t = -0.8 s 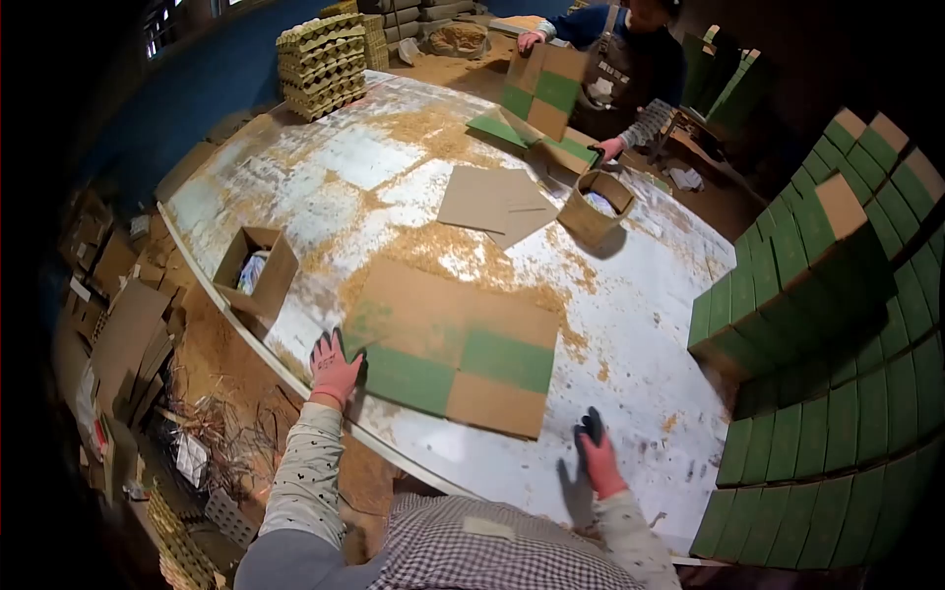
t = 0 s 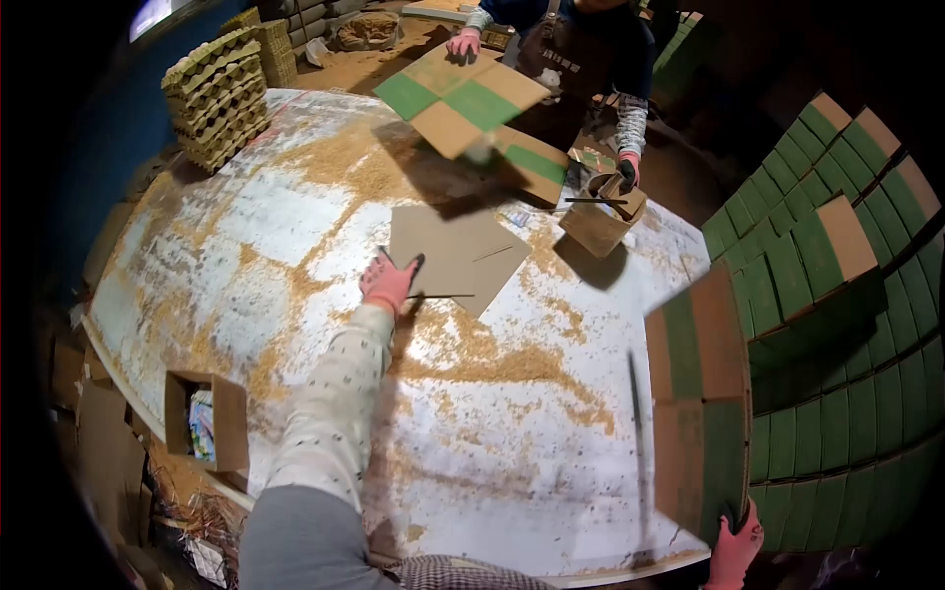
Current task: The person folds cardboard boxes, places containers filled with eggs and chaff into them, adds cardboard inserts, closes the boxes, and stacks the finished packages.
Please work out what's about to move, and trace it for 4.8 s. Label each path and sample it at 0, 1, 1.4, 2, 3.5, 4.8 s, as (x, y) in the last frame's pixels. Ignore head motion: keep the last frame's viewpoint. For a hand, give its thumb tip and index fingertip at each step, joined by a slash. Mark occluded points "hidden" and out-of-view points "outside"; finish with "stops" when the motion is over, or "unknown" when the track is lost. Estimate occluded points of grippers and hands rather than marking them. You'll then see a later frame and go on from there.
flattened green and brown cardboard box: (701, 401) (676, 397) (672, 411) (704, 424) (109, 269) (108, 237)
plain brown cardboard insert sheets: (455, 255) (570, 365) (552, 394) (503, 398) hidden (73, 301)
left hand: (420, 263)/(378, 255) (551, 373)/(549, 360) (534, 396)/(518, 377) (429, 426)/(423, 397) unknown
right hand: (717, 517)/(738, 503) (703, 477)/(707, 466) (691, 487)/(701, 476) (722, 498)/(743, 482) (98, 294)/(103, 292) (84, 289)/(93, 269)

